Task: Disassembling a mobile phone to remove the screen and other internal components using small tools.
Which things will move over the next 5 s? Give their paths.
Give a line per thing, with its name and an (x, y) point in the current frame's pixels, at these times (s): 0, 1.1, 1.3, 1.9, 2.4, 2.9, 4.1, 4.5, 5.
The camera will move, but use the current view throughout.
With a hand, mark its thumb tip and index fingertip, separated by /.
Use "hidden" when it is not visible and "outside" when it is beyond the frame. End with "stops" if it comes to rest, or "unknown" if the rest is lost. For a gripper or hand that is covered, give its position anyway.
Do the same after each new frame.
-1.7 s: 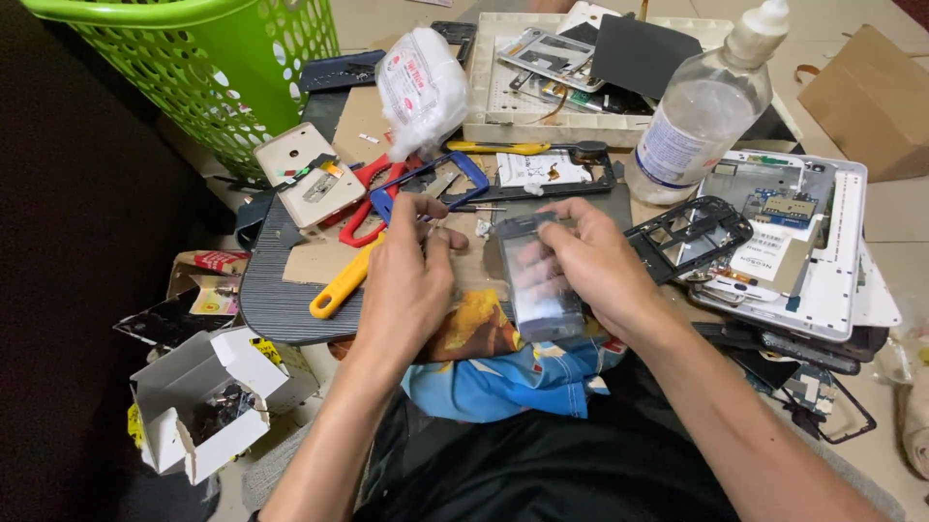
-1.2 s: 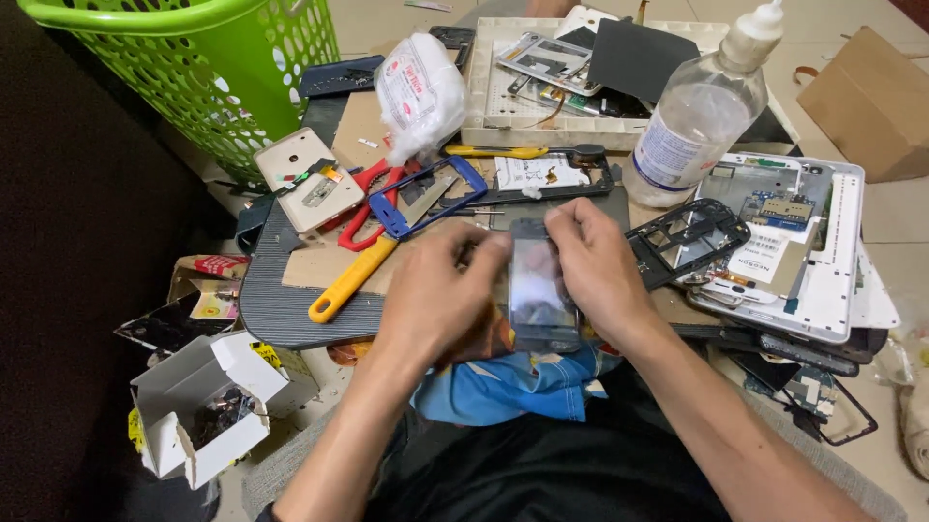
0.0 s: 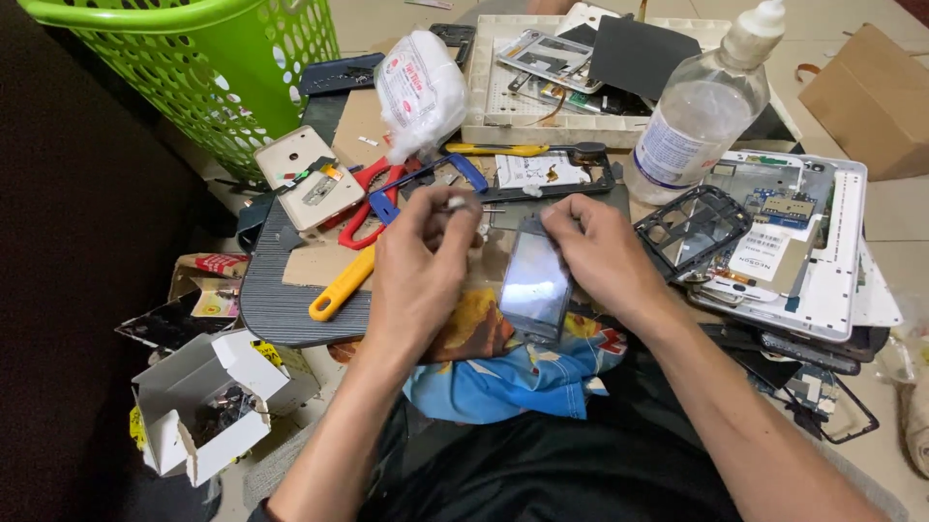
dark-bordered phone touchscreen glass: (536, 280) (549, 296) (547, 298) (550, 294) (549, 296) (548, 300) (560, 290) stops
thin metal tweezers: (451, 207) (518, 258) (514, 257) (513, 254) (513, 255) (513, 257) (464, 242) stops
left hand: (470, 215)/(476, 203) (547, 242)/(540, 230) (542, 247)/(536, 227) (539, 246)/(532, 237) (533, 245)/(529, 240) (532, 248)/(529, 243) (491, 263)/(489, 249) stops
right hand: (552, 220)/(542, 233) (545, 244)/(526, 218) (550, 245)/(527, 221) (564, 236)/(528, 224) (558, 237)/(524, 221) (555, 235)/(521, 223) (526, 234)/(523, 244) stops

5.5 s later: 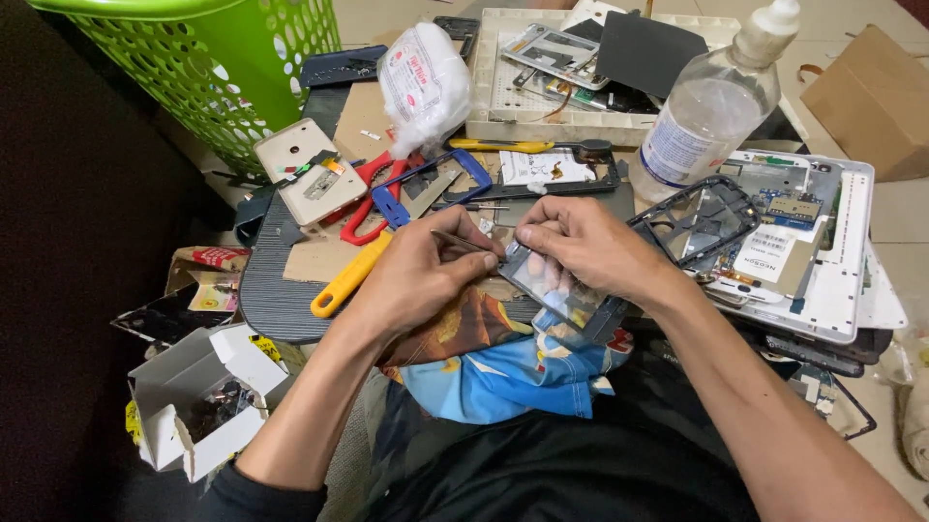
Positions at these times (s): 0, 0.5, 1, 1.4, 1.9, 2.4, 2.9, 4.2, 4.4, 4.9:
thin metal tweezers: (466, 242) (464, 237) (468, 243) (464, 240) (467, 249) (463, 246) (452, 234) (469, 228) stops
left hand: (492, 267)/(491, 256) (490, 258)/(486, 242) (491, 265)/(489, 255) (492, 263)/(491, 250) (492, 270)/(490, 259) (488, 266)/(486, 257) (490, 251)/(484, 243) (510, 240)/(503, 220) (504, 235)/(496, 215) (502, 234)/(493, 218)
right hand: (527, 234)/(524, 240) (529, 233)/(525, 236) (529, 234)/(524, 238) (528, 233)/(525, 238) (528, 239)/(525, 242) (526, 239)/(523, 243) (531, 226)/(527, 231) (535, 229)/(532, 238) (553, 217)/(551, 224) (566, 191)/(571, 162)

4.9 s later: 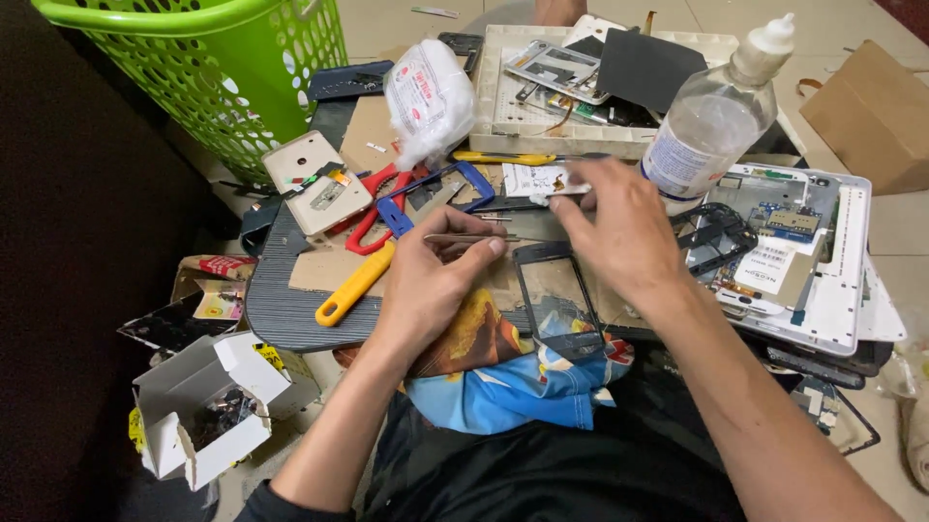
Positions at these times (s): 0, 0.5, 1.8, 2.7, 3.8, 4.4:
thin metal tweezers: (467, 238) (487, 254) (492, 251) (503, 256) (486, 237) (487, 227)
left hand: (500, 245)/(491, 229) (512, 263)/(507, 249) (513, 263)/(511, 251) (514, 265)/(515, 255) (503, 255)/(502, 243) (506, 254)/(503, 246)
right hand: (564, 202)/(569, 174) (526, 282)/(538, 245) stops

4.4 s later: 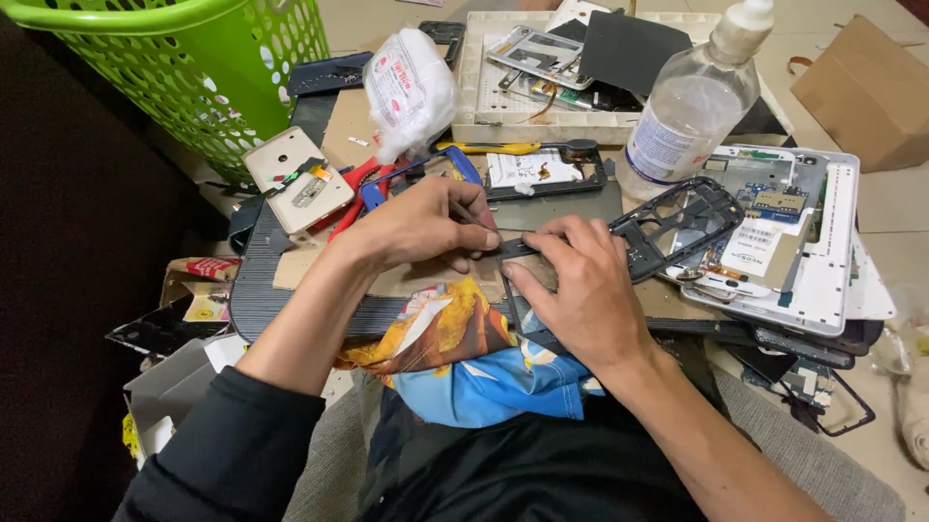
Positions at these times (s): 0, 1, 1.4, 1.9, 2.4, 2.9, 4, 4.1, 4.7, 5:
thin metal tweezers: (473, 219) (473, 214) (473, 217) (480, 221) (476, 221) (475, 216) (473, 218) (474, 219) (462, 208) (446, 199)
left hand: (492, 245)/(490, 238) (492, 241)/(492, 231) (493, 246)/(490, 238) (489, 244)/(491, 237) (491, 246)/(490, 238) (493, 243)/(492, 237) (487, 245)/(486, 236) (489, 247)/(489, 239) (485, 229)/(481, 217) (455, 206)/(476, 194)

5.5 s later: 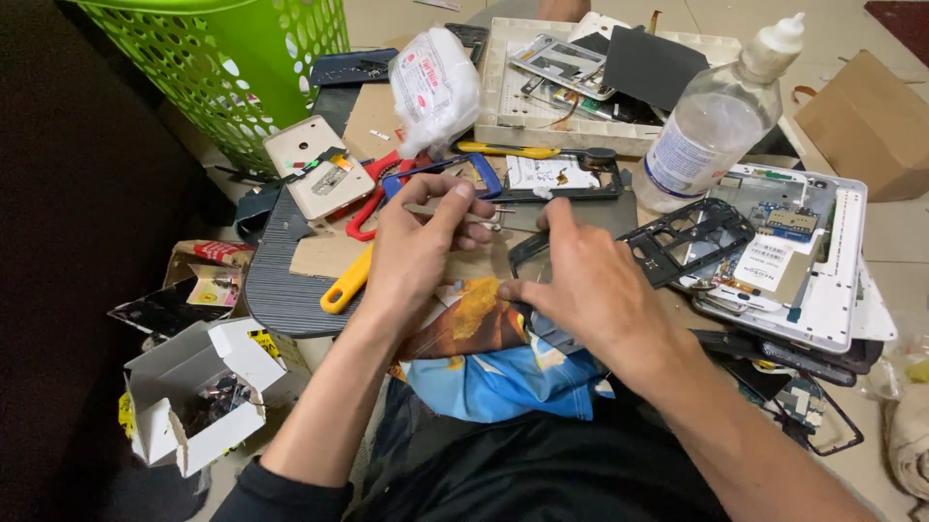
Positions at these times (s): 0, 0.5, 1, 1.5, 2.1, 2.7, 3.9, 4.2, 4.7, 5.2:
dark-bordered phone touchscreen glass: (544, 283) (561, 260) (568, 259) (568, 261) stops
thin metal tweezers: (456, 216) (456, 196) (475, 218) (483, 223) (479, 221) (481, 217) (481, 215) (495, 219) (482, 214) (493, 218)
left hand: (465, 191)/(470, 189) (477, 198)/(478, 213) (494, 236)/(495, 233) (502, 246)/(501, 252) (497, 249)/(490, 256) (497, 242)/(488, 249) (501, 241)/(502, 249) (506, 246)/(500, 249) (500, 233)/(497, 234) (504, 244)/(502, 252)
right hand: (510, 286)/(547, 229) (536, 244)/(535, 250) (533, 245)/(540, 256) (535, 243)/(546, 254) (535, 248)/(546, 261) (536, 248)/(536, 248) (535, 252)/(530, 243) (539, 251)/(537, 250) (536, 247)/(540, 250) (535, 251)/(543, 255)

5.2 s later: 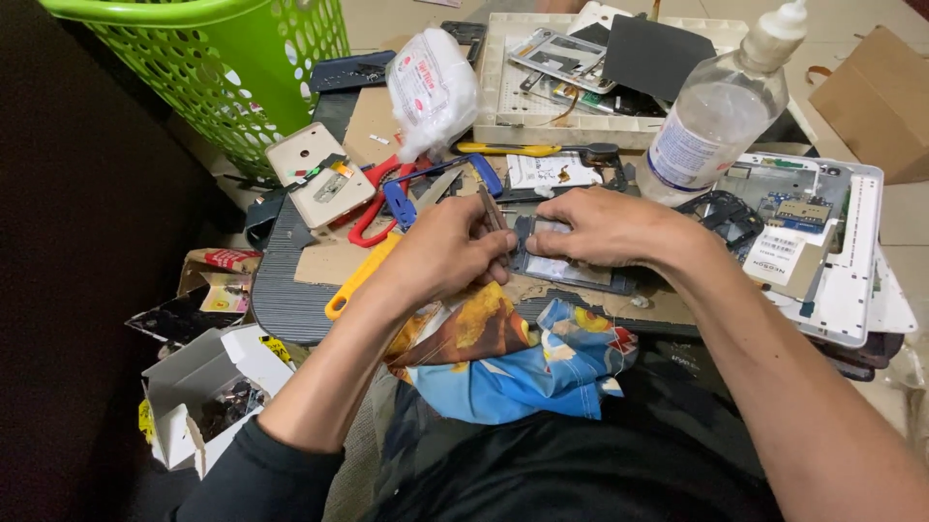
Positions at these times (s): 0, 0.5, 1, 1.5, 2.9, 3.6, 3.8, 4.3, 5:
thin metal tweezers: (492, 213) (481, 217) (476, 253) (478, 246) (471, 248) (468, 246) (471, 247) (470, 241) (477, 249)
left hand: (504, 239)/(503, 247) (502, 244)/(497, 235) (503, 269)/(496, 252) (502, 258)/(493, 251) (499, 267)/(490, 254) (497, 266)/(486, 255) (500, 269)/(491, 257) (497, 260)/(484, 252) (502, 265)/(491, 256)
right hand: (537, 245)/(546, 248) (535, 245)/(541, 246) (537, 245)/(531, 231) (537, 244)/(542, 251) (532, 245)/(559, 257) stops

